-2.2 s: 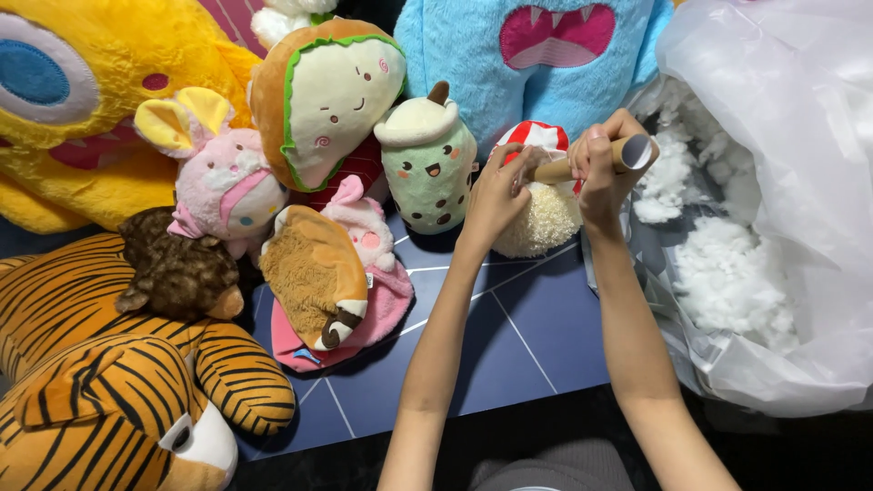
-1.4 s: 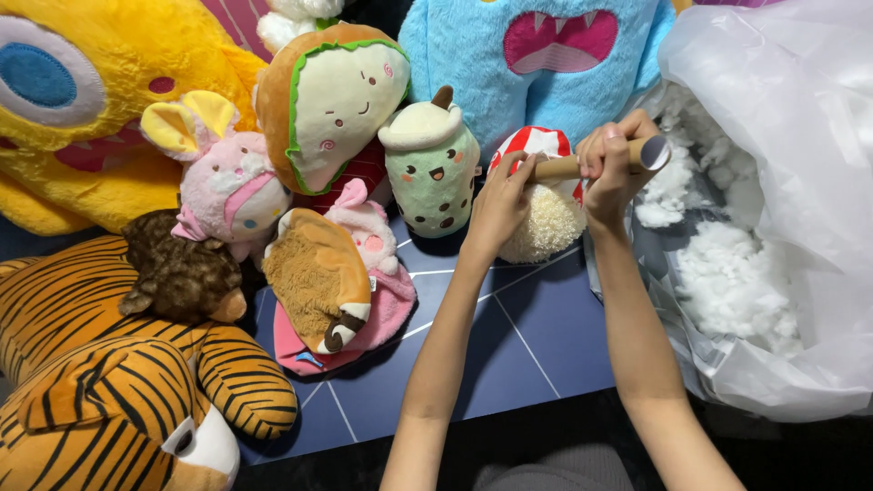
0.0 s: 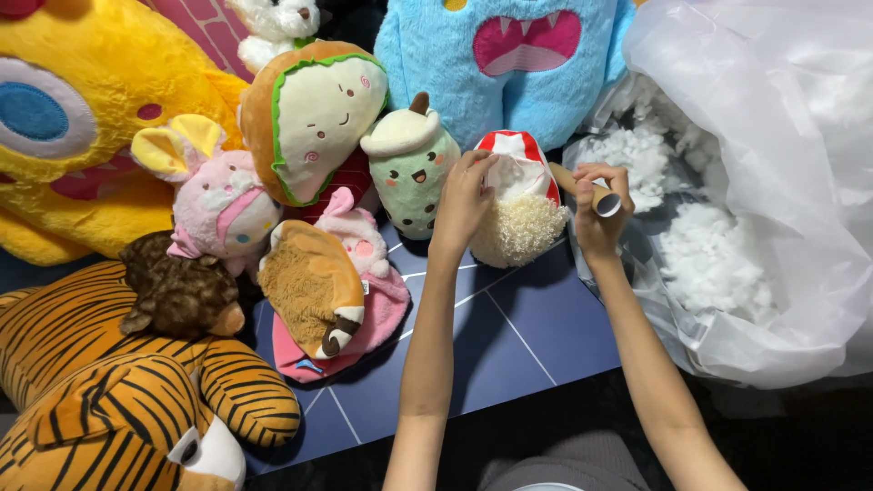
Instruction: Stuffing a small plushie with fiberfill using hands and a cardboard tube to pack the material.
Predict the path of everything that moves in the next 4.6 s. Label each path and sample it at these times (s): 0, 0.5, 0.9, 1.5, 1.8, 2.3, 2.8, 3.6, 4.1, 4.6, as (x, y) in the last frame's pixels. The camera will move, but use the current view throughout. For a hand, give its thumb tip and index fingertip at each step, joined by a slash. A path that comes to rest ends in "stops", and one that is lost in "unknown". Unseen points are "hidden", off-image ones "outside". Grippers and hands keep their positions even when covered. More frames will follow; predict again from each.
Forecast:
red and white popcorn plushie: (518, 199) (515, 200) (517, 201) (517, 201) (514, 202) (505, 206) (513, 202) (506, 178) stops
brown cardboard tube: (580, 187) (553, 201) (524, 231) stops
small white fiberfill tuft: (607, 153) (607, 153) (607, 153) (605, 160) (537, 155) hidden hidden hidden hidden hidden
right hand: (581, 171)/(582, 180) (569, 256)/(564, 226) (582, 209)/(581, 181) (615, 172)/(611, 148) (547, 152)/(562, 133) (509, 177)/(512, 163) (527, 178)/(534, 166) (518, 180)/(528, 160) (516, 177)/(528, 164) (508, 179)/(529, 163)

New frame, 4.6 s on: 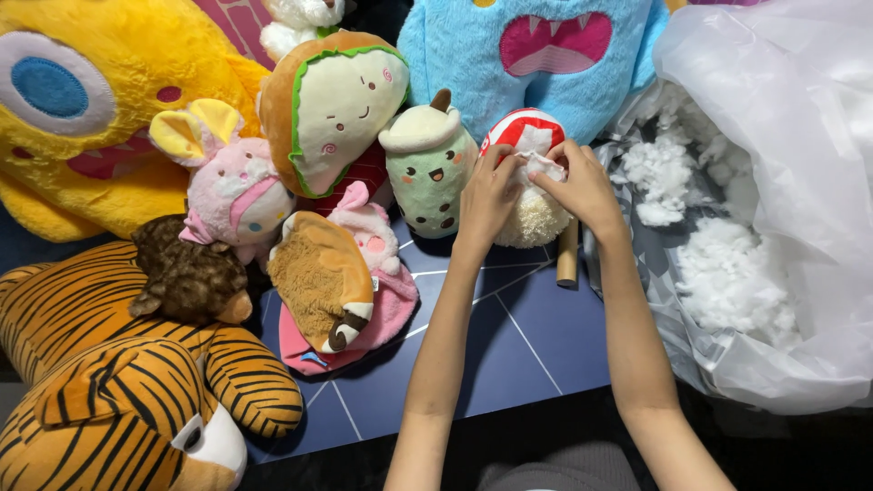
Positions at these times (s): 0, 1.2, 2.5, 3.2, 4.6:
large white fiberfill clump: (657, 176) (657, 176) (659, 163) (640, 175) (552, 153)
right hand: (529, 180)/(552, 164) (552, 173)/(551, 165) (682, 189)/(687, 159) (671, 177)/(673, 153) (529, 177)/(524, 182)

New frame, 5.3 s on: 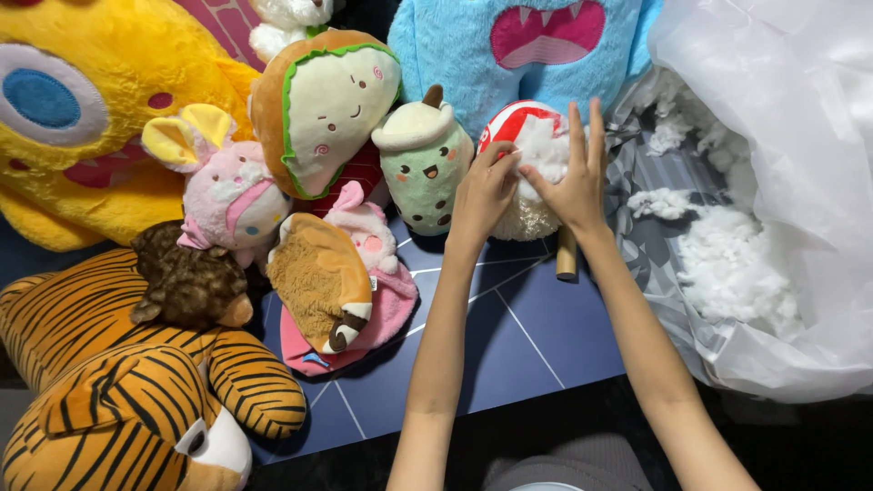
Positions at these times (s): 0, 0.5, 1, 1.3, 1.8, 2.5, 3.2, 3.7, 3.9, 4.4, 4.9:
brown cardboard tube: (566, 245) (566, 245) (566, 245) (566, 245) (566, 245) (566, 245) (566, 245) (566, 245) (566, 245) (587, 222) (625, 201)
large white fiberfill clump: (548, 153) (558, 157) (553, 164) (557, 164) (523, 163) (542, 162) (533, 156) (533, 165) stops
left hand: (513, 179)/(519, 159) (522, 182)/(522, 146) (512, 178)/(518, 155) (513, 176)/(519, 155) (522, 174)/(522, 146) (527, 176)/(532, 145) (517, 174)/(527, 153) (514, 171)/(521, 156) (514, 169)/(520, 157) stops
right hand: (516, 165)/(571, 104) (519, 167)/(525, 167) (608, 140)/(613, 118) (612, 150)/(601, 134) (526, 169)/(519, 144) (534, 163)/(546, 138) (530, 163)/(529, 168) (569, 171)/(567, 149) (599, 229)/(568, 216) (570, 242)/(576, 219) (720, 195)/(700, 199)

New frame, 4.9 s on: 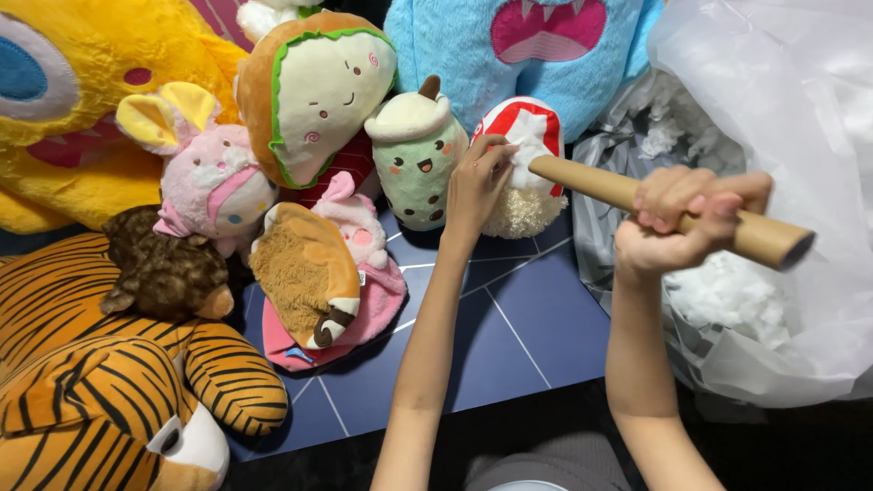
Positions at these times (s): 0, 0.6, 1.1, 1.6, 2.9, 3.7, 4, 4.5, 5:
red and white popcorn plushie: (524, 169) (517, 171) (523, 166) (537, 166) (542, 163) (534, 167) (537, 167) (528, 166) (542, 165)
brown cardboard tube: (648, 202) (554, 158) (572, 172) (615, 175) (700, 180) (570, 165) (606, 163) (565, 159) (648, 183)
left hand: (509, 168)/(512, 152) (509, 167)/(519, 153) (506, 170)/(512, 154) (510, 167)/(522, 153) (519, 173)/(531, 139) (517, 174)/(530, 143) (513, 178)/(526, 140) (526, 180)/(543, 136) (526, 176)/(534, 134)
right hand: (729, 199)/(706, 202) (593, 145)/(586, 168) (593, 147)/(583, 173) (605, 144)/(601, 169) (694, 162)/(673, 178) (619, 132)/(605, 153) (697, 147)/(685, 154) (569, 134)/(563, 157) (678, 155)/(654, 171)

